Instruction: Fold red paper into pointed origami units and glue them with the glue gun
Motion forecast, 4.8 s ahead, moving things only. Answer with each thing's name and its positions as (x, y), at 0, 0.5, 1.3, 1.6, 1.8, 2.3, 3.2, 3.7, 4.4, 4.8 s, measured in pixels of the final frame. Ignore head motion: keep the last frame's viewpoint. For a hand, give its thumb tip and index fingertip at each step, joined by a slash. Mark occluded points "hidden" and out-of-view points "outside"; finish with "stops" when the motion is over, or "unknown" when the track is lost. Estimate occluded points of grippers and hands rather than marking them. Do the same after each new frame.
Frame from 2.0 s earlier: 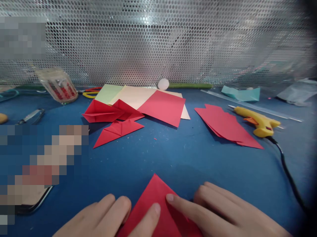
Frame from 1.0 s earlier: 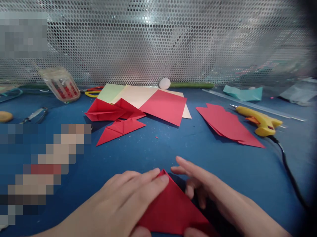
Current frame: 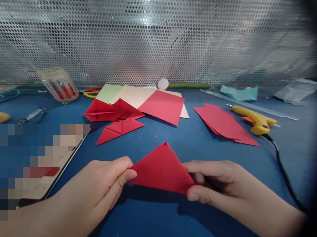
red folded paper triangle: (163, 171) (168, 196) (172, 204) (166, 188) (168, 181) (170, 164) (173, 195) (167, 199) (167, 205) (166, 205)
left hand: (144, 166)/(131, 185) (152, 203)/(138, 230) (161, 220)/outside (164, 205)/(148, 222) (161, 192)/(143, 209) (146, 182)/(143, 166) (141, 186)/(144, 196) (144, 186)/(140, 202) (149, 217)/(160, 219) (154, 222)/(171, 223)
right hand: (172, 187)/(173, 185) (161, 197)/(180, 226) (164, 226)/outside (163, 192)/(196, 236) (177, 184)/outside (182, 169)/(210, 200) (181, 194)/(177, 197) (176, 187)/(177, 201) (172, 196)/(161, 184) (176, 191)/(160, 182)

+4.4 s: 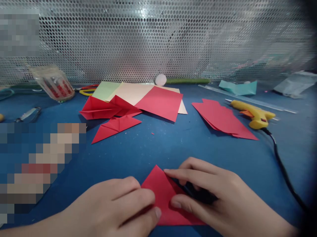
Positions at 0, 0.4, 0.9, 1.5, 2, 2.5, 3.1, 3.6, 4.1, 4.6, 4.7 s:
left hand: (144, 213)/(157, 215) (150, 218)/(168, 218) (130, 192)/(153, 190) (129, 186)/(148, 194) (122, 199)/(151, 195) (124, 188)/(150, 199) (117, 208)/(151, 208) (119, 211)/(150, 209) (149, 200)/(152, 183) (144, 188)/(152, 188) (140, 185)/(151, 192)
right hand: (169, 192)/(157, 181) (173, 187)/(156, 179) (174, 182)/(164, 184) (186, 183)/(168, 193) (184, 185)/(157, 183) (172, 192)/(172, 210) (181, 199)/(173, 215) (185, 204)/(172, 212) (169, 211)/(158, 188) (166, 183)/(171, 192) (169, 181)/(174, 197)

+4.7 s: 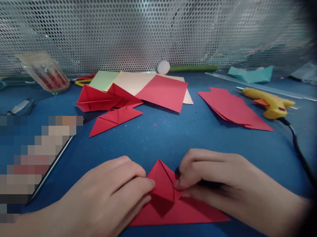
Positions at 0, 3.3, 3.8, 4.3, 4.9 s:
red folded paper triangle: (163, 199) hidden hidden (160, 182) (160, 179)
yellow hot glue gun: (270, 102) (270, 102) hidden hidden (246, 111)
right hand: (174, 178)/(179, 194) (231, 122)/(224, 123) unknown

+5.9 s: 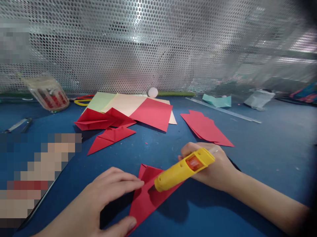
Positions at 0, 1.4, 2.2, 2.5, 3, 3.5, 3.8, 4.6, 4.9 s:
yellow hot glue gun: (186, 169) (191, 168) (193, 167) hidden hidden hidden (190, 169) (190, 165) (190, 165)
right hand: (176, 156)/(184, 164) (176, 164)/(175, 155) (177, 157)/(180, 154) unknown

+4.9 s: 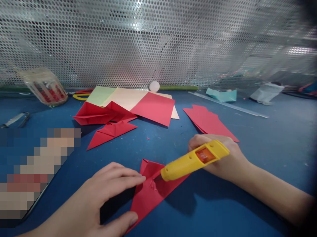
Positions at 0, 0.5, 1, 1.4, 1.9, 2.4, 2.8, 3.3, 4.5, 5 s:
yellow hot glue gun: (195, 160) (196, 162) (199, 160) (204, 162) (202, 162) (200, 160) (203, 158) (207, 164) (206, 163) (206, 157)

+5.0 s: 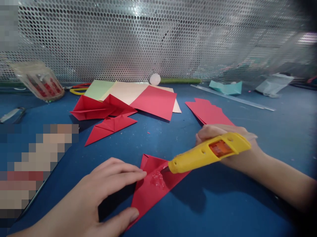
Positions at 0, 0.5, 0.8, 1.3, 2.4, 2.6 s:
yellow hot glue gun: (210, 151) (199, 165) (203, 159) (206, 151) (211, 161) (211, 155)
right hand: (191, 143)/(196, 144) (186, 147)/(192, 154) (190, 145)/(195, 151) (194, 138)/(199, 144) (194, 141)/(201, 150) (196, 139)/(202, 148)

